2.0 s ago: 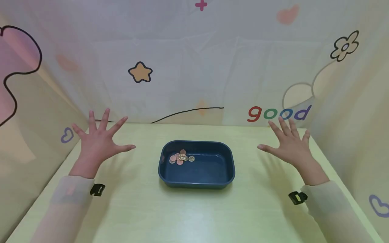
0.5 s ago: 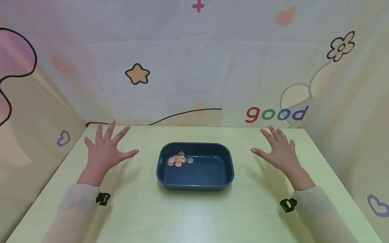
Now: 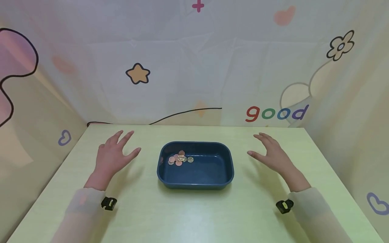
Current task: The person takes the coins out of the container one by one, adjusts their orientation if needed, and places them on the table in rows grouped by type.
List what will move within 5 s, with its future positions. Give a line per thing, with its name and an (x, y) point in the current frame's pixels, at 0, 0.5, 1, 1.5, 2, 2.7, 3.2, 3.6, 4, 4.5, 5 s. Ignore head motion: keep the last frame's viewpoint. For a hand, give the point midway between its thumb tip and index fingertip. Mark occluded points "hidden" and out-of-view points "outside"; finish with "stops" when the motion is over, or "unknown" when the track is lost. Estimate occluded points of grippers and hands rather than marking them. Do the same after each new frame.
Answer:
small gold coin: (190, 159) (190, 159) (190, 159) (190, 159) (190, 159) (190, 159) (190, 159) (190, 159) (190, 159) (186, 164) (184, 167)
left hand: (142, 140) (148, 143) (154, 143) (156, 145) (161, 148) (165, 150) stops
right hand: (250, 143) (243, 143) (233, 141) (221, 142) (209, 143) (200, 147) (195, 150) (195, 153) (195, 156) (190, 159) (186, 162)

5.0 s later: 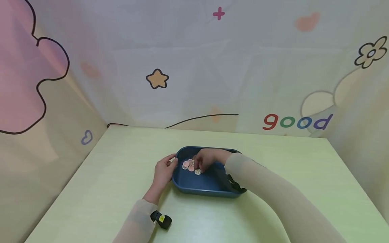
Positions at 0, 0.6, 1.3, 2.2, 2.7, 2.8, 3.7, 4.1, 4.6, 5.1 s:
small gold coin: (198, 171) (199, 173) (197, 168) (209, 158) (226, 159) (229, 159) (248, 159) (251, 162) (253, 167) (254, 170)
right hand: (200, 167) (201, 168) (199, 162) (212, 154) (227, 155) (230, 155) (248, 156) (251, 159) (251, 163) (253, 166)

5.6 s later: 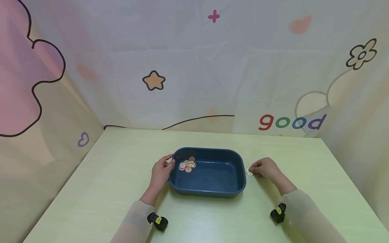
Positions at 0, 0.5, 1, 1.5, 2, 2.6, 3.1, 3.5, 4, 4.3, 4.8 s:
right hand: (249, 168) (249, 168) (249, 168) (248, 165) (249, 154) (240, 143) (223, 146) (212, 148) (203, 155) (199, 158) (197, 161)

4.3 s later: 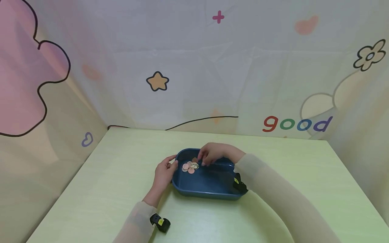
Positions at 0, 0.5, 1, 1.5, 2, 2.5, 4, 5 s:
gold coin: (194, 165) (194, 165) (195, 166) (195, 168) (195, 170) (196, 172) (210, 158) (251, 164)
right hand: (202, 160) (200, 163) (198, 163) (198, 164) (198, 166) (199, 167) (212, 154) (250, 160)

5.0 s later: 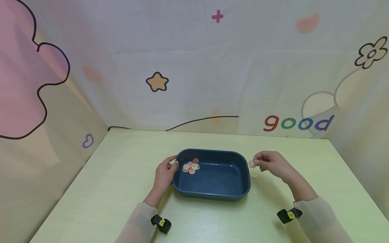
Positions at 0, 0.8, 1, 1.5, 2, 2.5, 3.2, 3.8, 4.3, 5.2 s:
gold coin: (252, 164) (266, 174) stops
right hand: (251, 160) (265, 168) (266, 169) (266, 170) (266, 170) (265, 170) (265, 170) (266, 164) (259, 147) (211, 148)

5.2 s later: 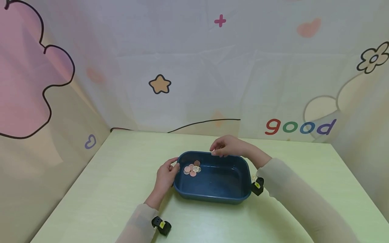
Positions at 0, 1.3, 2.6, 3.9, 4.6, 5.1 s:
copper coin: (187, 169) (187, 169) (188, 173) (200, 154) (223, 165) (239, 168)
right hand: (213, 151) (191, 163) (191, 169) (203, 150) (225, 160) (240, 163)

